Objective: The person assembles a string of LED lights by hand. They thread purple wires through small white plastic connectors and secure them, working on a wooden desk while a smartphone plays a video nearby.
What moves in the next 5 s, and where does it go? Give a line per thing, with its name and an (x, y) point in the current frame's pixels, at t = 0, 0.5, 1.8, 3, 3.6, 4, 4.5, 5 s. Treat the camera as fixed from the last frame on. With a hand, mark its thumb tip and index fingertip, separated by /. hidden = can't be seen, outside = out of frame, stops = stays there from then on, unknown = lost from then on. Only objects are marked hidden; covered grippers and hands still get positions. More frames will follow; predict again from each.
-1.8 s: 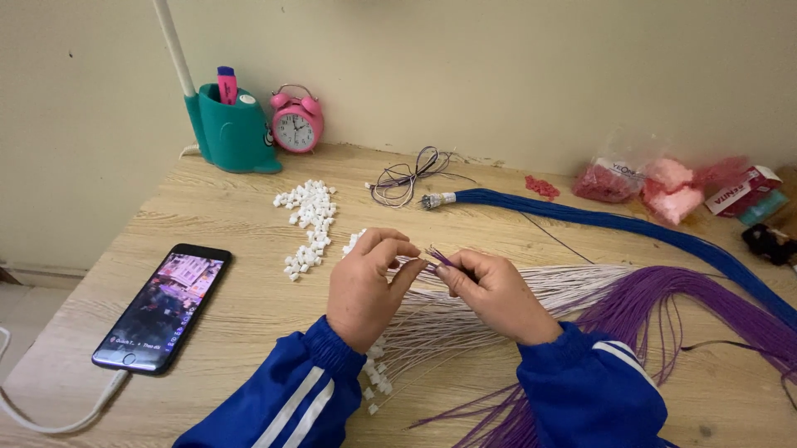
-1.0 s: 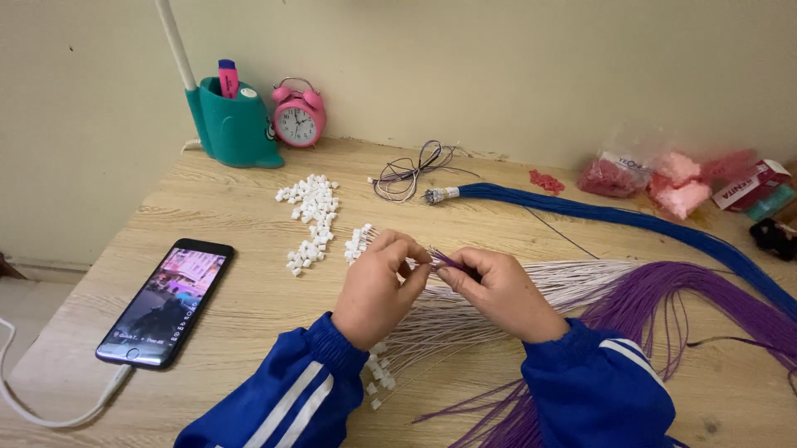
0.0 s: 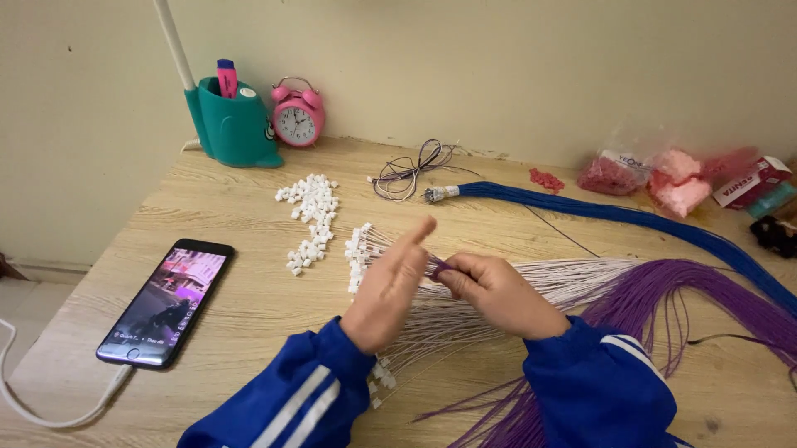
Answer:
bunch of purple wires: (442, 268) (441, 265) (444, 265) (435, 267) (439, 266) (446, 261) (483, 231) (553, 234)
black smartphone: (166, 302) (166, 302) (166, 302) (188, 280) (136, 292) (158, 287) stops
bundle of white wires with connectors: (455, 317) (455, 317) (455, 317) (455, 317) (455, 317) (455, 317) (466, 297) (483, 289)
left hand: (418, 241)/(429, 216) (424, 253)/(430, 237) (430, 263)/(435, 261) (246, 302)/(205, 234) (184, 306)/(119, 254) (222, 291)/(173, 235) (403, 264)/(365, 223) (399, 259)/(370, 216)
right hand: (442, 271)/(440, 283) (443, 268)/(439, 282) (443, 271)/(440, 285) (443, 271)/(441, 287) (443, 272)/(443, 289) (448, 262)/(442, 278) (482, 232)/(480, 240) (550, 241)/(547, 244)

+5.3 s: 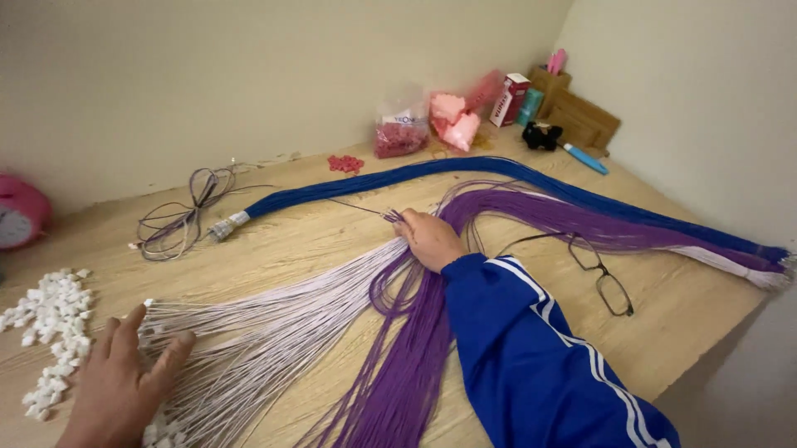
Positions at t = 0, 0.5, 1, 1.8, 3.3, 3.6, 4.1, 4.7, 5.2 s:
bunch of purple wires: (397, 219) (455, 217) (374, 229) (296, 280) (269, 291) (268, 293) (261, 300) (264, 309) (250, 310)
bundle of white wires with connectors: (293, 324) (334, 328) (315, 339) (319, 353) (267, 375) stops
left hand: (185, 338)/(144, 306) (254, 318)/(217, 285) (237, 318)/(212, 287) (228, 324)/(223, 297) (232, 307)/(234, 300) (233, 309)/(237, 303) (215, 301)/(211, 289) (249, 316)/(242, 317) (230, 304)/(228, 305)
right hand: (397, 225)/(408, 232) (454, 222)/(458, 227) (366, 236)/(361, 244) (295, 287)/(295, 288) (257, 303)/(260, 300) (252, 305)/(253, 302) (250, 307)/(245, 305) (251, 315)/(247, 315) (248, 316)/(243, 314)

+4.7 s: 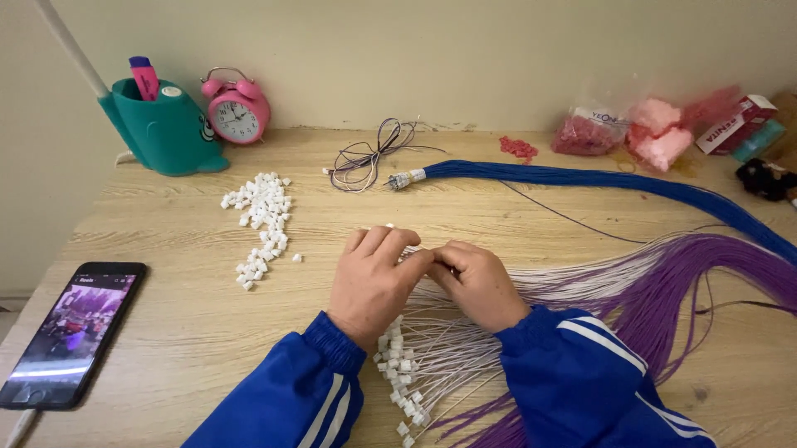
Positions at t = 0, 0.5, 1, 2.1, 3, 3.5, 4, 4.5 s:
bunch of purple wires: (443, 263) (431, 259) (435, 253) (450, 241) (442, 230) stops
left hand: (433, 264)/(429, 263) (420, 247)/(418, 247) (399, 235)/(410, 227) (395, 230)/(386, 228) (404, 233)/(406, 221) (396, 239)/(399, 228) stops
right hand: (426, 263)/(422, 262) (425, 263)/(419, 260) (432, 257)/(422, 260) (436, 245)/(434, 240) (423, 235)/(424, 234) (421, 235)/(424, 232) (424, 243)/(425, 240) (423, 245)/(427, 240)

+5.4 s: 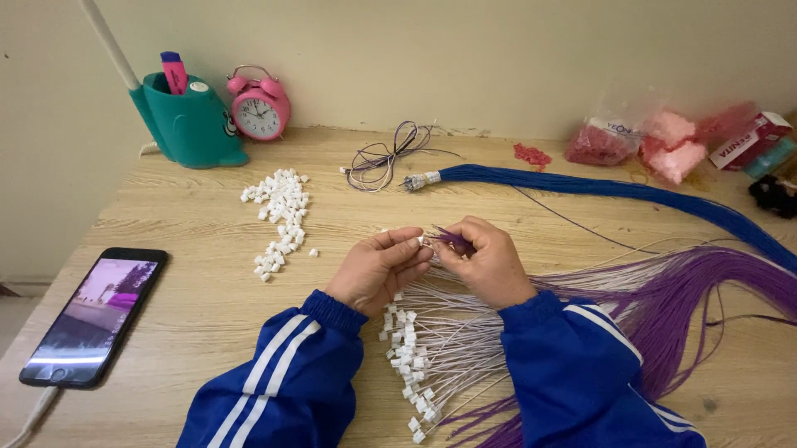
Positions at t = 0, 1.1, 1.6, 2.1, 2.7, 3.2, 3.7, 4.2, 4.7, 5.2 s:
bunch of purple wires: (453, 240) (443, 225) (437, 239) (434, 244) (444, 234) (446, 237) (441, 237) (454, 239) stops
left hand: (417, 242)/(419, 234) (409, 222)/(414, 212) (398, 234)/(400, 220) (393, 257)/(402, 239) (396, 250)/(401, 231) (420, 246)/(418, 225) (423, 243)/(422, 238) (415, 244)/(413, 223) stops
right hand: (432, 247)/(440, 244) (438, 225)/(431, 226) (434, 244)/(430, 242) (428, 250)/(425, 250) (447, 239)/(444, 239) (438, 241)/(434, 243) (436, 243)/(431, 245) (436, 248)/(436, 243) stops

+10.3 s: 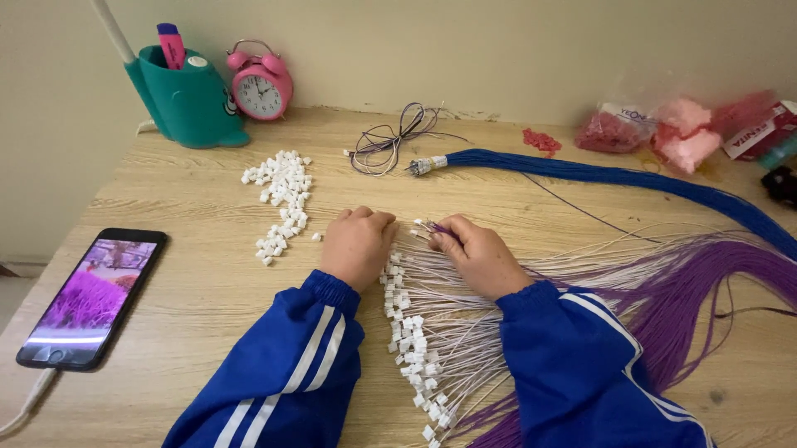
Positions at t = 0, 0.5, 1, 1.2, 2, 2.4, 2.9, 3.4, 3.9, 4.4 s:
bunch of purple wires: (442, 230) (444, 231) (453, 222) (451, 225) (458, 226) stops
left hand: (395, 226)/(391, 223) (395, 230)/(394, 224) (423, 226)/(427, 216) (422, 224)/(426, 216) (414, 217)/(420, 211) (414, 216)/(418, 211) (421, 223)/(418, 213) (419, 230)/(421, 215) stops

